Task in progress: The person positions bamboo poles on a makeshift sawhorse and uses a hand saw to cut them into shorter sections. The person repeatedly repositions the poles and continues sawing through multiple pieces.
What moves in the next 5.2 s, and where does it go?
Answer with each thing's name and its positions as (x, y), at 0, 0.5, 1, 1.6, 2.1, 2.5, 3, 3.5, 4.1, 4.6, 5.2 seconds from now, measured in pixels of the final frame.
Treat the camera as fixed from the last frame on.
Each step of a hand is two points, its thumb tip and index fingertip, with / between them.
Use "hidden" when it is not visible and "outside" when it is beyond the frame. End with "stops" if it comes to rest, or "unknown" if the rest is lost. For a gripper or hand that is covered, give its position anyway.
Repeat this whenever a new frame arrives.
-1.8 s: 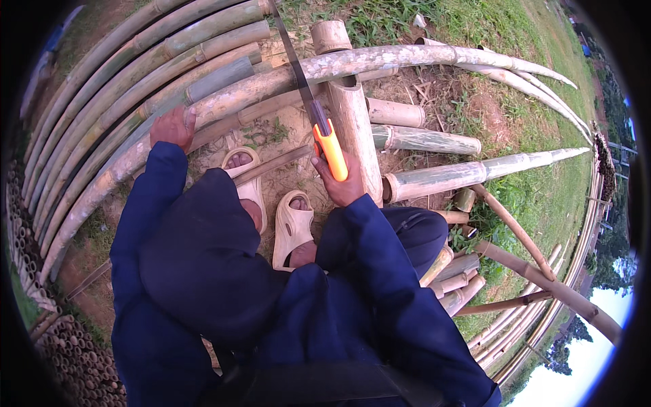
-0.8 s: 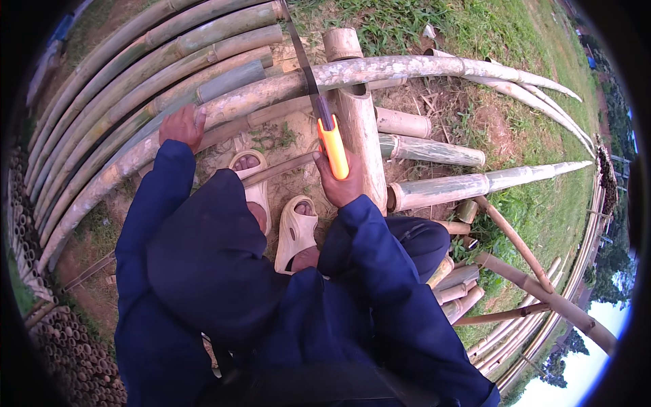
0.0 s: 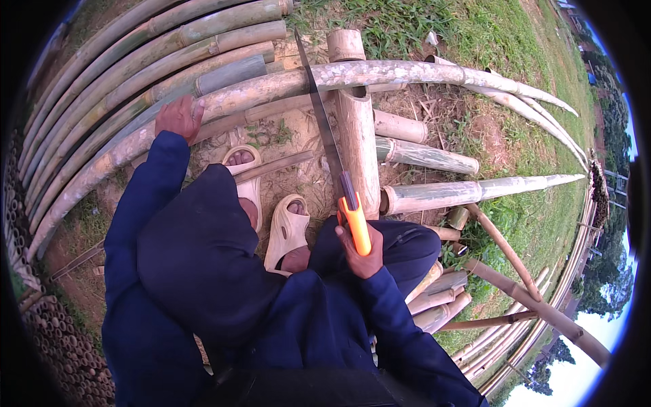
hand saw with orange handle: (340, 175) (334, 150) (329, 122) (337, 166) (326, 132) (325, 107) (336, 144) (334, 155) (332, 120) (336, 150) (334, 127)
right hand: (337, 228)/(340, 218) (330, 209)/(335, 202) (325, 180)/(330, 177) (334, 222)/(339, 214) (326, 190)/(330, 187) (323, 165)/(329, 165) (337, 198)/(340, 193) (334, 208)/(338, 203) (330, 180)/(333, 179) (336, 197)/(339, 191) (340, 185)/(343, 193)

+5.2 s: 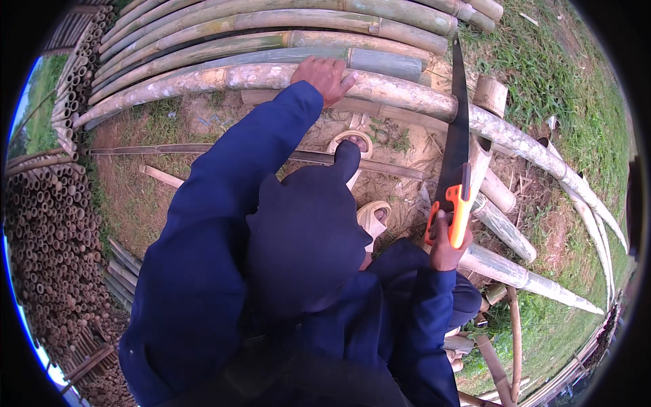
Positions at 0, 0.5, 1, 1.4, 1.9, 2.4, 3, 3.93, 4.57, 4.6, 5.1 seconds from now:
hand saw with orange handle: (456, 163) (448, 187) (441, 197) (434, 244) (437, 244) (437, 245) (439, 229) (434, 230) (434, 216) (439, 199) (438, 208)
left hand: (351, 76)/(333, 69) (346, 74)/(332, 63) (342, 73)/(328, 66) (337, 70)/(323, 61) (335, 73)/(320, 64) stops
right hand: (437, 217)/(435, 225) (428, 233)/(429, 231) (419, 247)/(422, 245) (410, 293)/(419, 282) (410, 294)/(422, 278) (415, 288)/(425, 274) (416, 268)/(423, 259) (407, 278)/(419, 264) (413, 257)/(417, 252) (417, 241)/(420, 239) (417, 252)/(421, 246)

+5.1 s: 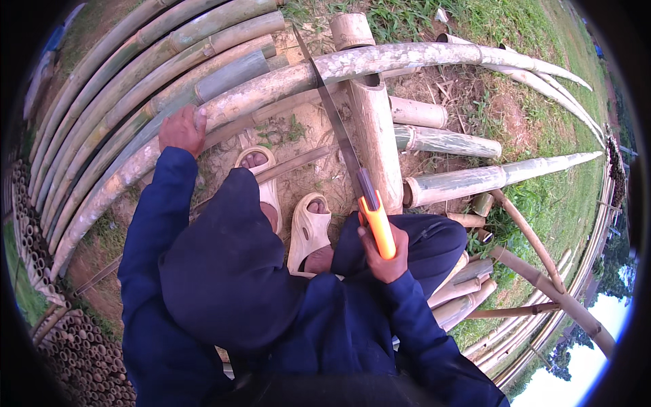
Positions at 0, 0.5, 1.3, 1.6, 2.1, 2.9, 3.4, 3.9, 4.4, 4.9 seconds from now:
hand saw with orange handle: (357, 173) (365, 210) (337, 122) (366, 210) (370, 214) (340, 127) (344, 136) (346, 138) (353, 166) (357, 174)
right hand: (359, 226)/(361, 218) (365, 260)/(367, 246) (340, 185)/(347, 183) (366, 261)/(369, 246) (369, 267)/(373, 250) (342, 189)/(349, 189) (349, 204)/(356, 206) (350, 208)/(355, 201) (357, 224)/(362, 220) (360, 227)/(363, 220)

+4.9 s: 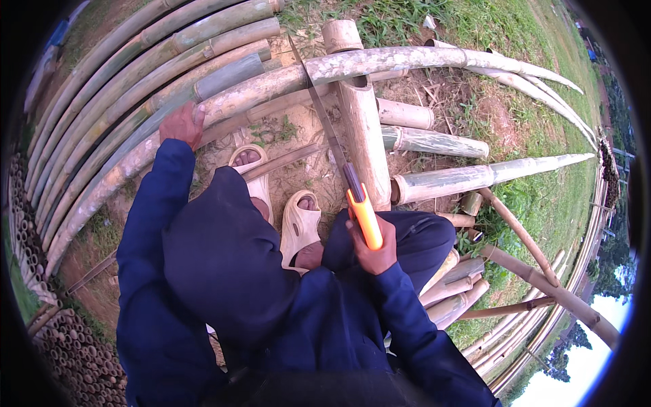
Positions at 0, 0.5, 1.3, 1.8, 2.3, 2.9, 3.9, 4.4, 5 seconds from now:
hand saw with orange handle: (345, 169) (354, 193) (338, 159) (331, 142) (331, 137) (349, 191) (350, 189) (351, 196) (358, 206)
right hand: (348, 219)/(351, 214) (355, 243)/(358, 232) (344, 222)/(347, 213) (340, 206)/(345, 204) (338, 202)/(345, 205) (351, 245)/(354, 233) (354, 246)/(357, 232) (355, 248)/(357, 237) (361, 255)/(363, 244)

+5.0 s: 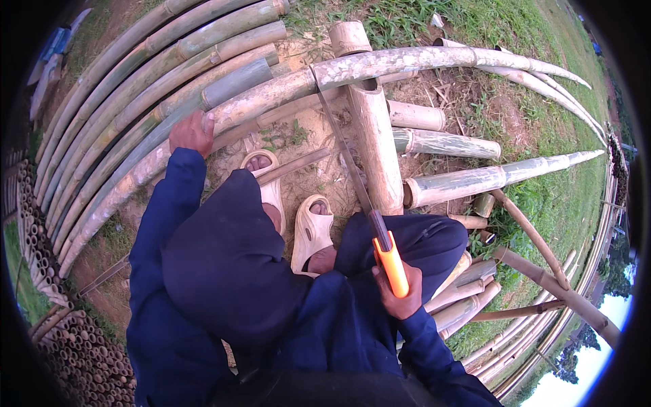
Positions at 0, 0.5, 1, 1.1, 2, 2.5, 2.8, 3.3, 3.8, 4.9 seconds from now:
hand saw with orange handle: (370, 212) (357, 177) (345, 146) (328, 100) (345, 152) (350, 157) (344, 155) (339, 130) (333, 116) (331, 113)
right hand: (373, 261)/(375, 250) (359, 229)/(361, 216) (347, 197)/(350, 191) (334, 161)/(340, 163) (347, 202)/(351, 195) (354, 207)/(357, 201) (353, 210)/(356, 202) (346, 190)/(350, 188) (342, 177)/(346, 176) (339, 175)/(345, 176)

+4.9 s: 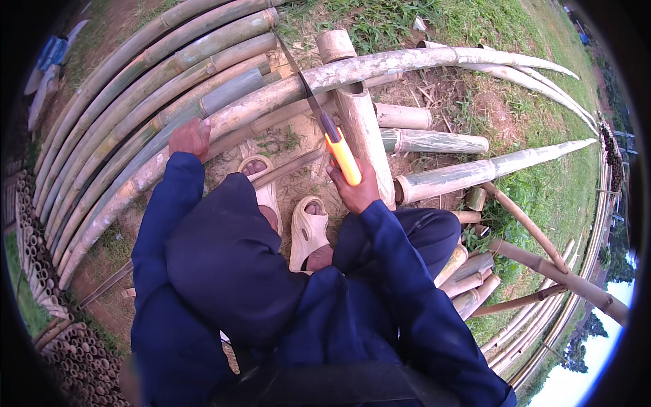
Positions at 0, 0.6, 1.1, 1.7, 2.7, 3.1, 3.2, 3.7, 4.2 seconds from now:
hand saw with orange handle: (321, 117) (349, 179) (353, 186) (358, 200) (430, 280) (447, 199) (450, 201) (421, 299) hidden
long mottled bamboo pole: (223, 122) (221, 124) (222, 123) (217, 127) (245, 159) (226, 166) (226, 162) (198, 175) (198, 186)
left hand: (208, 120)/(197, 120) (206, 124)/(195, 123) (208, 123)/(195, 122) (202, 126)/(193, 129) (196, 149)/(192, 146) (208, 160)/(203, 154) (213, 163)/(208, 156) (225, 160)/(220, 152) (226, 171)/(220, 165)
right hand: (332, 175)/(337, 176) (355, 227)/(358, 214) (358, 236)/(361, 223) (369, 251)/(371, 239) (410, 297)/(421, 290) (399, 298)/(401, 288) (403, 295)/(406, 286) (420, 277)/(427, 268) (438, 266)/(442, 260)

